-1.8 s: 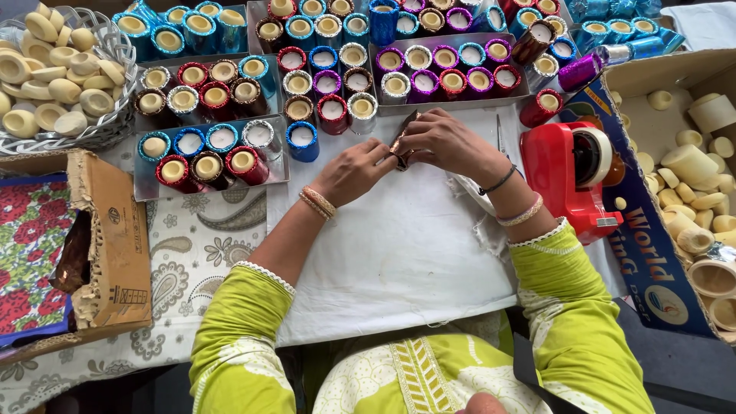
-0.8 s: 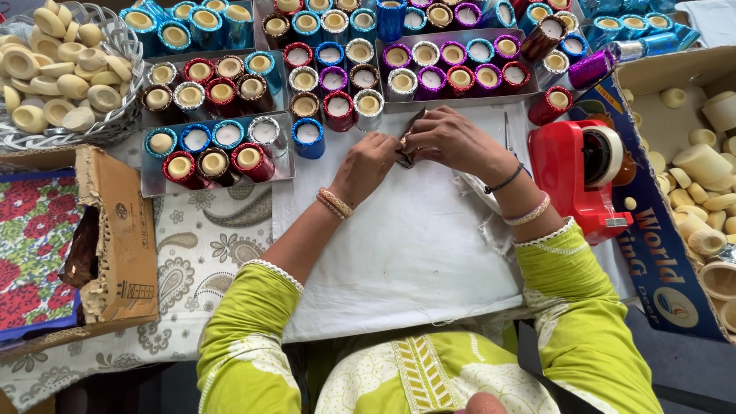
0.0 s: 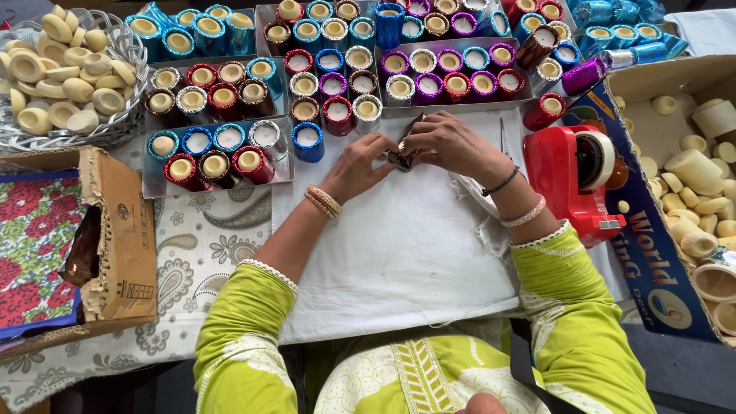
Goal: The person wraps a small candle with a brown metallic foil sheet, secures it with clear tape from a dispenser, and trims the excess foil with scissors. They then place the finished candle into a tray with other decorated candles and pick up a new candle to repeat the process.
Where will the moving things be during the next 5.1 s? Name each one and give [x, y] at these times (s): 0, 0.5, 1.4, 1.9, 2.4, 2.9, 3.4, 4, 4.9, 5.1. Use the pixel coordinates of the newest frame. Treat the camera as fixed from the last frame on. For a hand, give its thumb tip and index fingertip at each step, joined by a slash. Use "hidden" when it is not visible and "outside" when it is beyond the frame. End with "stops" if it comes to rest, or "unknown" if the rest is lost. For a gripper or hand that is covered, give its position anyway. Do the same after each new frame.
right hand: [411, 168]/[403, 152] [419, 153]/[413, 138] [416, 155]/[408, 135] [417, 150]/[410, 142] [416, 143]/[410, 134] [413, 139]/[412, 132] [416, 143]/[411, 137] [419, 154]/[411, 140] [411, 155]/[410, 149] [414, 158]/[409, 151]

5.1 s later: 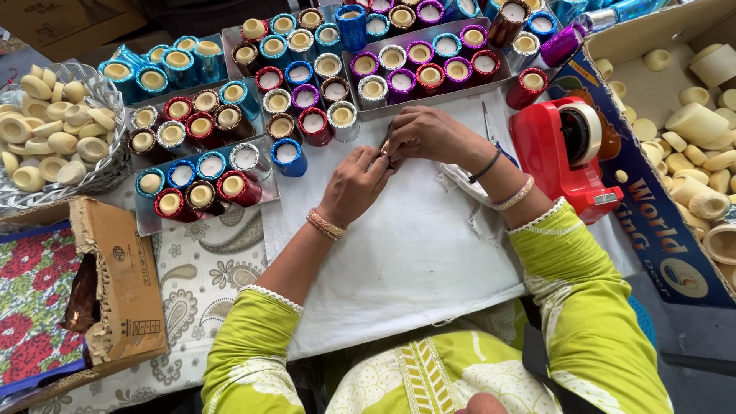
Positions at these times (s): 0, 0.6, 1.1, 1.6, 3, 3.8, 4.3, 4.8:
brown foil-wrapped candle: [392, 148] [390, 147] [393, 145] [397, 144] [381, 150] [375, 157] [383, 153] [384, 147]
left hand: [390, 171]/[385, 159] [389, 170]/[383, 156] [387, 171]/[383, 153] [383, 166]/[381, 147] [384, 168]/[375, 130] [371, 158]/[365, 143] [374, 158]/[364, 146] [387, 170]/[378, 167]
right hand: [395, 159]/[390, 154] [397, 168]/[385, 158] [402, 166]/[394, 161] [412, 127]/[419, 109] [400, 160]/[382, 127] [383, 164]/[373, 136] [382, 153]/[381, 136] [379, 151]/[378, 137]

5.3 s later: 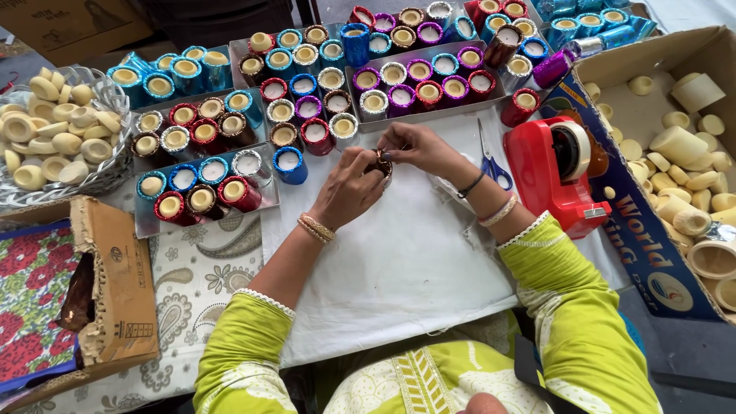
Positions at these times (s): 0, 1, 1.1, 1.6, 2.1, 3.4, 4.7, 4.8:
right hand: [385, 154]/[396, 146] [384, 141]/[387, 137] [378, 159]/[376, 143] [393, 147]/[395, 132] [380, 167]/[377, 152] [392, 180]/[385, 163] [380, 160]/[382, 154] [381, 162]/[384, 156]

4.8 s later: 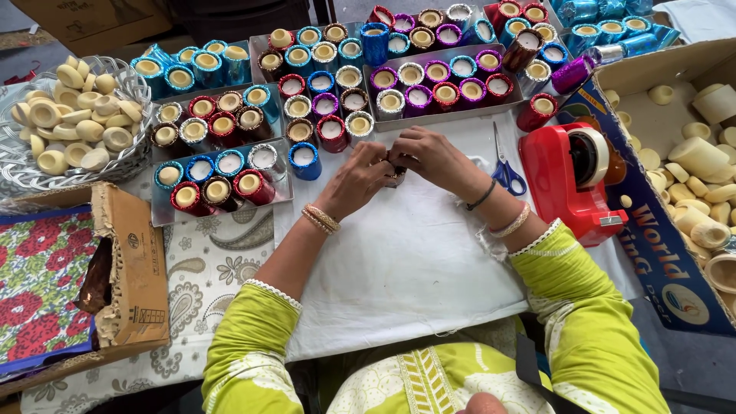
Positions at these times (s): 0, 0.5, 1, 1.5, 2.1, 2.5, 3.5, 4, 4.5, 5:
left hand: [394, 183]/[389, 172] [390, 178]/[392, 168] [385, 178]/[391, 170] [391, 176]/[388, 170] [388, 174]/[389, 165] [382, 175]/[380, 155] [382, 175]/[391, 166] stops
right hand: [394, 162]/[398, 156] [391, 165]/[393, 152] [397, 149]/[391, 146] [392, 155]/[395, 143] [404, 179]/[402, 161] [401, 181]/[403, 165] [399, 182]/[397, 166] [398, 178]/[397, 165] [394, 140]/[391, 133] [395, 150]/[394, 146]

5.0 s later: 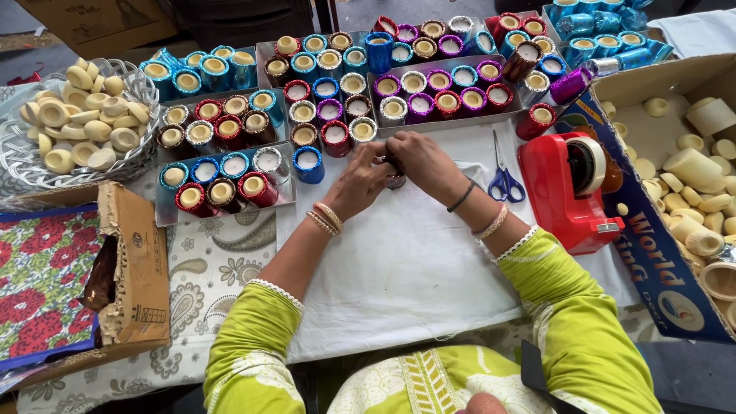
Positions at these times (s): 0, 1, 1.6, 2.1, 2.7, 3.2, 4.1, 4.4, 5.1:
right hand: [398, 155]/[397, 151] [408, 173]/[403, 166] [412, 160]/[400, 159] [395, 153]/[394, 148] [399, 157]/[400, 153] [408, 159]/[402, 153] [407, 181]/[398, 164] stops

